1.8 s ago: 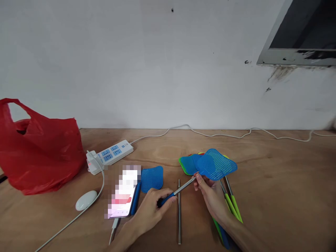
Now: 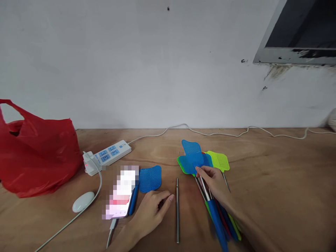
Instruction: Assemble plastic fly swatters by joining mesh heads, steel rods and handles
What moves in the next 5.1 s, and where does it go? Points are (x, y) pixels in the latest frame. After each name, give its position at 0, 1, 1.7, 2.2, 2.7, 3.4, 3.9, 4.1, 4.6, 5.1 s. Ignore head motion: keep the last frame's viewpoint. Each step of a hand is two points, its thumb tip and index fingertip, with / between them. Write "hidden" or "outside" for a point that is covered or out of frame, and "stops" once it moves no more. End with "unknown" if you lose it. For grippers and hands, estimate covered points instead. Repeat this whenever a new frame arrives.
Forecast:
blue mesh swatter head: (150, 178) (150, 178) (150, 178) (156, 184) (156, 179) stops
blue swatter handle: (133, 199) (133, 199) (147, 202) (156, 203) (161, 208) (165, 207) (163, 210) (162, 210) (166, 213) (165, 211)
steel rod: (177, 211) (177, 211) (177, 211) (179, 212) (186, 213) (198, 174) (191, 182) (190, 183) (188, 187) (184, 187)
left hand: (173, 196)/(165, 212) (156, 207)/(160, 192) (152, 206)/(156, 194) (149, 214)/(157, 196) (159, 210)/(165, 207) (166, 210)/(168, 203) (165, 210)/(167, 204) (165, 210)/(168, 205) (168, 211)/(170, 210) (169, 209)/(171, 204)
right hand: (196, 166)/(197, 179) (197, 173)/(196, 173) (190, 179)/(190, 184) (180, 200)/(181, 201) (185, 195)/(192, 203) (200, 166)/(201, 172) (194, 172)/(195, 178) (192, 172)/(193, 179) (185, 182)/(189, 187) (186, 178)/(184, 186)

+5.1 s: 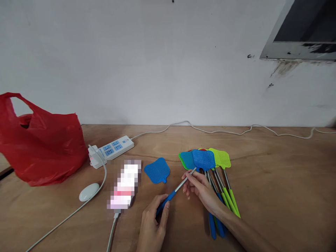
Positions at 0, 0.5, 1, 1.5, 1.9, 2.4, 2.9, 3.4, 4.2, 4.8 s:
blue mesh swatter head: (158, 171) (158, 171) (158, 171) (158, 171) (158, 171) (158, 171) (161, 170) (164, 176) (164, 182) (163, 178)
blue swatter handle: (166, 201) (169, 198) (172, 197) (175, 199) (177, 197) (182, 199) (190, 195) (187, 191) (188, 197) (192, 188)
steel rod: (185, 181) (188, 177) (191, 176) (191, 177) (194, 174) (197, 173) (201, 170) (198, 168) (197, 171) (203, 164)
left hand: (170, 202)/(172, 198) (168, 203)/(171, 199) (171, 203)/(173, 203) (173, 205)/(176, 209) (173, 204)/(177, 207) (168, 203)/(167, 211) (164, 178)/(162, 166) (166, 185)/(163, 167) (164, 201)/(161, 176) (167, 192)/(162, 169)
right hand: (187, 173)/(184, 180) (189, 172)/(183, 178) (191, 170)/(186, 177) (190, 172)/(186, 180) (194, 169)/(189, 176) (197, 165)/(192, 175) (201, 162)/(197, 172) (196, 164)/(193, 172) (195, 166)/(191, 174) (202, 163)/(196, 174)

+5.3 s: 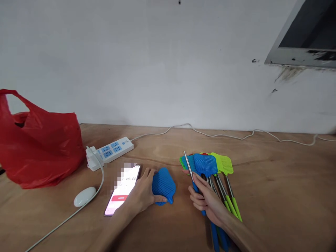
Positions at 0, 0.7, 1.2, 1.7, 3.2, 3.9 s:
blue mesh swatter head: (163, 185) (157, 171) (153, 168) (149, 166) (150, 166) (152, 167)
blue swatter handle: (199, 197) (199, 197) (204, 187) stops
steel rod: (189, 167) (185, 168) (182, 170) (179, 174) (178, 176) (181, 177)
left hand: (167, 200)/(160, 174) (156, 168)/(154, 164) (152, 165)/(149, 161) (147, 162)/(143, 160) (148, 164)/(145, 160) (150, 165)/(148, 163)
right hand: (192, 175)/(185, 178) (192, 179)/(183, 180) (193, 179)/(192, 189) (192, 178)/(202, 193) (191, 181)/(200, 193) (193, 181)/(198, 192)

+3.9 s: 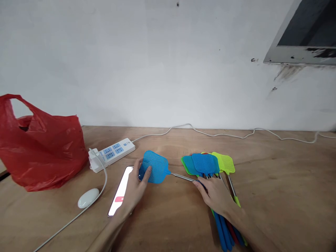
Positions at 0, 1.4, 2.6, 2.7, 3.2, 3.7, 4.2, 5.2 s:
blue mesh swatter head: (154, 167) (206, 132) (214, 165) (215, 165) (219, 167) (235, 160) (222, 165) (219, 161)
blue swatter handle: (205, 185) (206, 193) (169, 196) (169, 196) (171, 195) (171, 197) stops
steel rod: (183, 177) (205, 163) (186, 183) (186, 183) (189, 184) (196, 181) (190, 184) (192, 182)
left hand: (152, 166)/(150, 163) (155, 169)/(154, 167) (175, 195)/(175, 203) (175, 194)/(174, 205) (177, 194)/(175, 207) (177, 195)/(174, 209) (178, 194)/(177, 204) (179, 198)/(176, 203)
right hand: (195, 181)/(200, 191) (204, 170)/(200, 177) (198, 173)/(192, 177) (197, 174)/(192, 177) (201, 173)/(199, 176) (217, 165)/(214, 169) (199, 175)/(196, 177) (201, 171)/(196, 175)

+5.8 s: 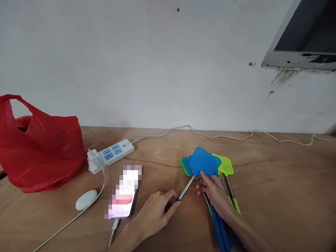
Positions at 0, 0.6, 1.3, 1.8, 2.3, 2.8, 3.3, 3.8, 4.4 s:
blue mesh swatter head: (203, 162) (194, 165) (192, 166) stops
blue swatter handle: (171, 213) (210, 224) (212, 231) stops
steel rod: (186, 188) (202, 191) stops
lime green mesh swatter head: (226, 165) (226, 165) (226, 165) (238, 156) (219, 162) (206, 169) (222, 172) (220, 189) (230, 195)
lime green swatter handle: (237, 206) (237, 206) (237, 206) (253, 220) (173, 203) (166, 212) (164, 210) (162, 219) (165, 218)
steel rod: (230, 187) (230, 187) (239, 184) (244, 182) (192, 183) (184, 191) (189, 190) (184, 203) (187, 206)
left hand: (179, 203)/(176, 208) (176, 200)/(173, 207) (175, 200)/(173, 204) (175, 201)/(173, 204) (174, 188)/(171, 203) (178, 198)/(175, 209) (176, 200)/(171, 210) (175, 207)/(171, 218) (176, 211)/(170, 224)
right hand: (201, 171)/(198, 178) (199, 177)/(200, 164) (219, 182)/(216, 183) (240, 182)/(238, 178) (199, 171)/(194, 176) (191, 180)/(188, 180) (203, 177)/(202, 178) (194, 190)/(194, 190) (201, 191)/(200, 191)

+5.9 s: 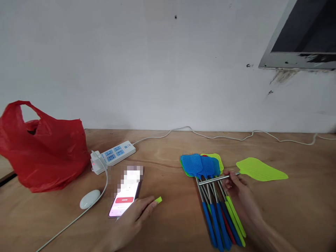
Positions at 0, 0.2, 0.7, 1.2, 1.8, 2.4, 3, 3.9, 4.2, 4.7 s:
lime green mesh swatter head: (260, 169) (246, 170) (232, 169) (200, 163) (167, 181) (165, 181) (156, 174) (162, 172) (158, 174) (154, 175)
lime green swatter handle: (152, 204) (161, 204) (160, 195) (150, 194) (147, 206) stops
steel rod: (218, 178) (207, 181) (198, 191) (211, 217) (208, 227) (205, 223) (213, 218) (209, 202) (208, 202) (213, 201)
left hand: (158, 204)/(161, 202) (166, 205)/(166, 210) (163, 195)/(162, 196) (151, 193)/(151, 186) (167, 175)/(166, 170) (165, 173)/(162, 166) (155, 165)/(154, 160) (166, 191)/(170, 180) (161, 190)/(166, 182) (147, 192)/(159, 183)
right hand: (229, 170)/(227, 174) (219, 174)/(215, 178) (208, 177)/(205, 183) (201, 180)/(204, 196) (181, 197)/(180, 215) (180, 198)/(186, 208) (193, 188)/(193, 205) (195, 173)/(193, 184) (195, 173)/(192, 184) (201, 170)/(195, 181)

